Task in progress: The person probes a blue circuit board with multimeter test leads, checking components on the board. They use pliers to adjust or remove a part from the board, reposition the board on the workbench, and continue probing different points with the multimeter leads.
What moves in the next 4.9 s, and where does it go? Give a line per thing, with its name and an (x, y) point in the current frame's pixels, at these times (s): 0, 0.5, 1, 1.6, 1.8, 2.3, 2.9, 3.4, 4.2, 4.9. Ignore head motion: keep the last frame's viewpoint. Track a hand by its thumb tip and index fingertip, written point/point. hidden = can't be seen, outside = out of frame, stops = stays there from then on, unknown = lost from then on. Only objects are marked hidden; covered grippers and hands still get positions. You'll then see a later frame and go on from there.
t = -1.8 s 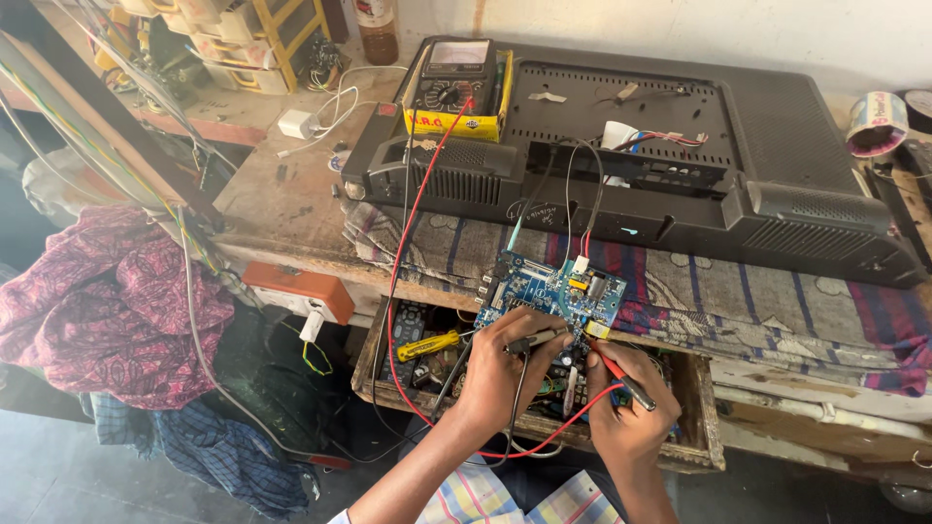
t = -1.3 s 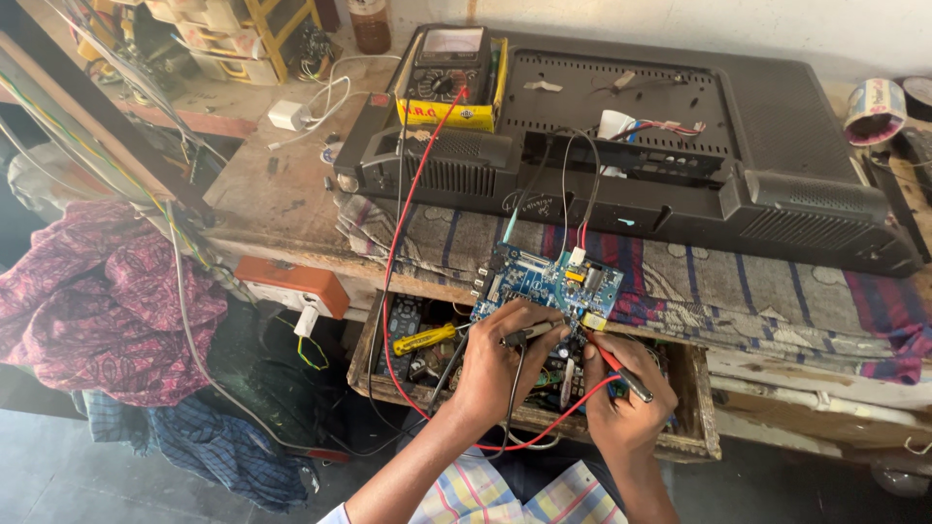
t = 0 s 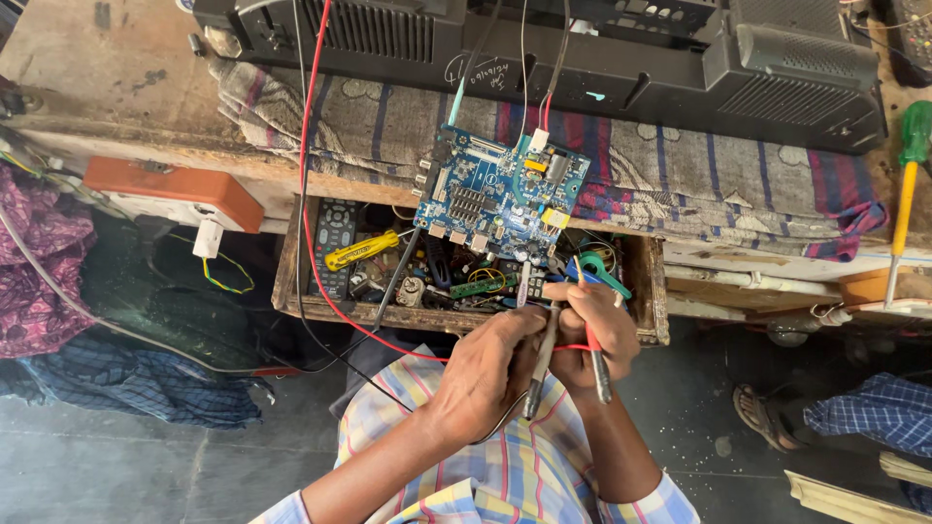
red multimeter probe: (596, 354) (691, 324) (696, 304) (702, 275) (699, 281) hidden hidden hidden hidden hidden
grey-black multimeter probe: (542, 364) (592, 321) (600, 309) (614, 292) (606, 294) (624, 284) stops
white plug with yellow-green wire: (208, 237) (208, 237) (238, 223) (242, 220) (214, 256) hidden hidden hidden (222, 221) (234, 214)
left hand: (533, 344)/(532, 320) (184, 245)/(168, 240) (226, 224)/(249, 235) (211, 226)/(237, 240) (168, 223)/(163, 231) (249, 284)/(247, 278) (321, 278)/(325, 263) (331, 293)/(329, 284) (222, 229)/(216, 223) (223, 224)/(208, 222)
right hand: (563, 310)/(574, 296) (666, 288)/(681, 267) (669, 272)/(679, 252) (677, 258)/(676, 245) (678, 259)/(677, 239) (680, 253)/(659, 245) (676, 244)/(652, 252) (681, 251)/(660, 267) (685, 256)/(668, 257) (685, 251)/(670, 246)

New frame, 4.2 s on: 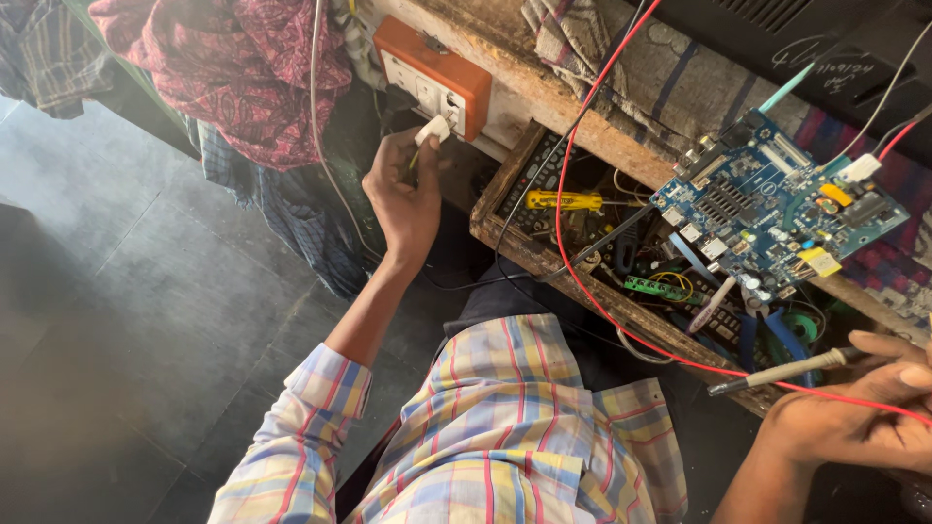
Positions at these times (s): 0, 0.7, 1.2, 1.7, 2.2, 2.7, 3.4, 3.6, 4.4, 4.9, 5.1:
red multimeter probe: hidden hidden hidden outside outside outside (931, 431) outside outside outside outside
grey-black multimeter probe: (789, 370) (793, 372) (789, 378) (785, 385) (792, 384) (782, 368) (782, 358) (784, 357) (783, 357) (757, 326) (762, 313)
white plug with yellow-green wire: (433, 132) (444, 130) (451, 136) stops
black two-pin power plug: (398, 100) (398, 100) (397, 106) (450, 259) (644, 396) (655, 402) stops
left hand: (433, 140)/(428, 132) (436, 136)/(423, 129) (397, 127)/(381, 112) (457, 278)/(426, 282) (625, 427)/(636, 416) (703, 387)/(720, 380) outside outside (801, 243)/(899, 235) (794, 326)/(855, 293) (806, 305)/(863, 272)
right hand: (903, 383)/(870, 371) (913, 380)/(886, 363) (919, 376)/(874, 370) (922, 392)/outside (922, 385)/outside (908, 386)/(931, 367) (915, 378)/(930, 355) (919, 377)/outside (923, 387)/outside outside outside

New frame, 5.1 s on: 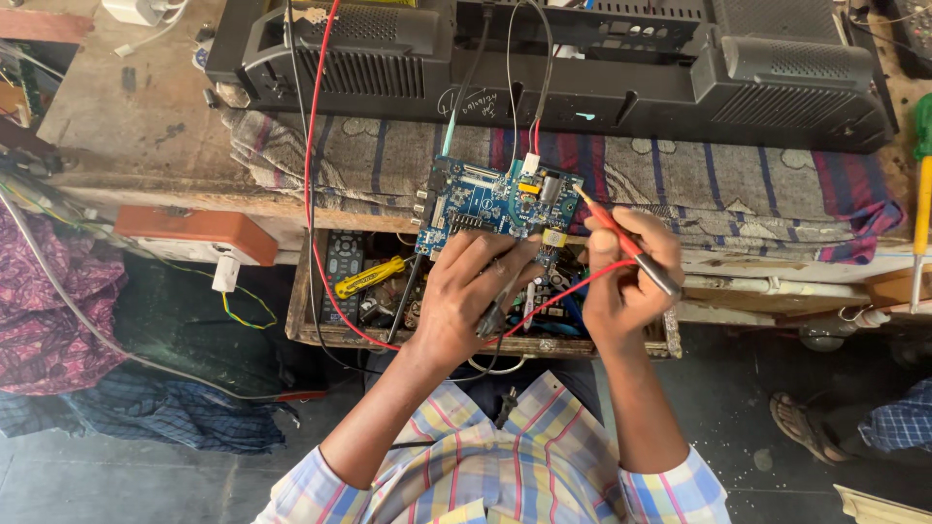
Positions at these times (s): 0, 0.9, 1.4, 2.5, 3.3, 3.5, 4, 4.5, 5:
red multimeter probe: (629, 245) (603, 252) (598, 246) (600, 244) (599, 246) (599, 250) (601, 248) (601, 257) (604, 255)
grey-black multimeter probe: (502, 301) (501, 277) (506, 271) (506, 271) (504, 273) (505, 274) (504, 276) (498, 282) (485, 280)
left hand: (533, 277)/(536, 240) (536, 254)/(539, 223) (539, 250)/(541, 222) (536, 252)/(540, 221) (535, 252)/(539, 221) (536, 253)/(540, 221) (536, 253)/(539, 221) (535, 256)/(534, 228) (524, 250)/(523, 228)
right hand: (602, 232)/(626, 212) (572, 236)/(588, 221) (574, 230)/(583, 215) (572, 229)/(583, 217) (572, 232)/(582, 219) (571, 235)/(581, 220) (575, 231)/(581, 217) (574, 239)/(583, 227) (575, 239)/(588, 229)

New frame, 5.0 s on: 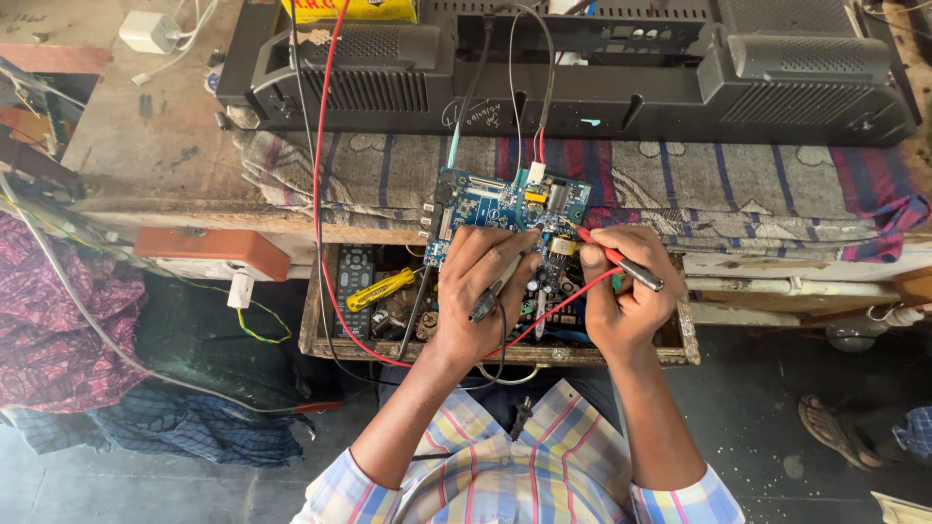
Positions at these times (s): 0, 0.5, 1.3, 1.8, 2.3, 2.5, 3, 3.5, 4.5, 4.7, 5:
grey-black multimeter probe: (497, 287) (499, 284) (503, 291) (506, 287) (507, 285) (507, 284) (509, 283) (490, 285) (355, 226) (410, 317) (443, 348)
left hand: (536, 255)/(534, 232) (536, 255)/(535, 234) (541, 260)/(539, 233) (540, 262)/(542, 232) (542, 258)/(543, 230) (541, 258)/(541, 231) (540, 258)/(540, 229) (535, 256)/(531, 226) (386, 212)/(369, 167) (447, 296)/(438, 256) (479, 321)/(474, 291)
right hand: (587, 243)/(600, 232) (587, 241)/(598, 229) (589, 245)/(602, 229) (577, 244)/(591, 231) (581, 239)/(589, 224) (581, 240)/(589, 224) (583, 239)/(593, 226) (588, 245)/(600, 231) (598, 252)/(616, 238) stops

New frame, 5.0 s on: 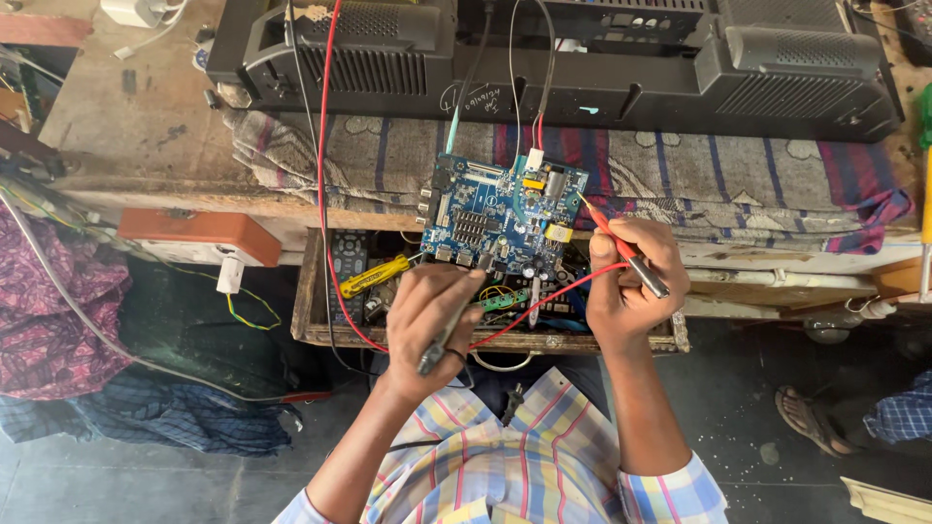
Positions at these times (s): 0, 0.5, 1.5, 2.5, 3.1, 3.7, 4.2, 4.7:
red multimeter probe: (626, 250) (632, 250) (615, 251) (606, 239) (629, 229) (632, 223) stops
grey-black multimeter probe: (446, 329) (465, 330) (504, 263) (507, 257) (451, 304) stops
left hand: (480, 303)/(476, 273) (489, 307)/(490, 276) (536, 244)/(533, 216) (536, 241)/(536, 212) (485, 281)/(480, 260) (482, 287)/(477, 267) stops
right hand: (599, 235)/(619, 222) (600, 234)/(616, 220) (580, 236)/(599, 222) (577, 231)/(588, 220) (598, 226)/(636, 216) (605, 224)/(668, 200) (605, 219)/(649, 213) (603, 219)/(646, 213)

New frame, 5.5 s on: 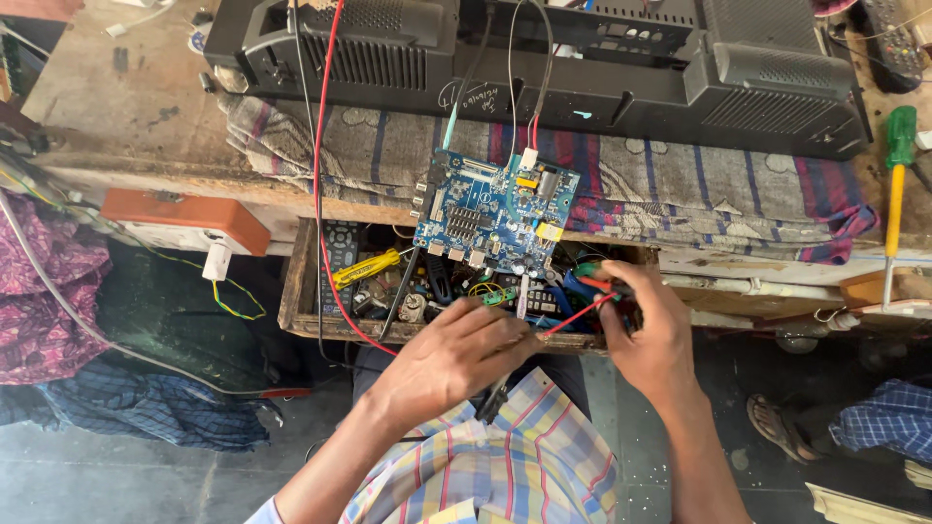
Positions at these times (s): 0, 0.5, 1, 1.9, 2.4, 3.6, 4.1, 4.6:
red multimeter probe: (603, 285) (603, 291) (577, 305) stops
grey-black multimeter probe: (498, 390) (523, 398) stops
blue-handled pliers: (571, 295) (571, 295) (571, 295) (579, 291) (601, 290) (679, 307) (672, 327) (727, 290)
left hand: (501, 370)/(534, 336) (526, 292)/(540, 228) (486, 258)/(478, 234) (508, 279)/(506, 253) (514, 260)/(515, 250) (451, 243)/(513, 226) (416, 248)/(519, 211) (501, 258)/(528, 230)
right hand: (604, 301)/(609, 265) (625, 303)/(618, 257) (626, 289)/(623, 266) (583, 310)/(585, 283) (614, 304)/(615, 281) (723, 331)/(677, 343) (671, 369)/(665, 342) (692, 316)/(734, 323)

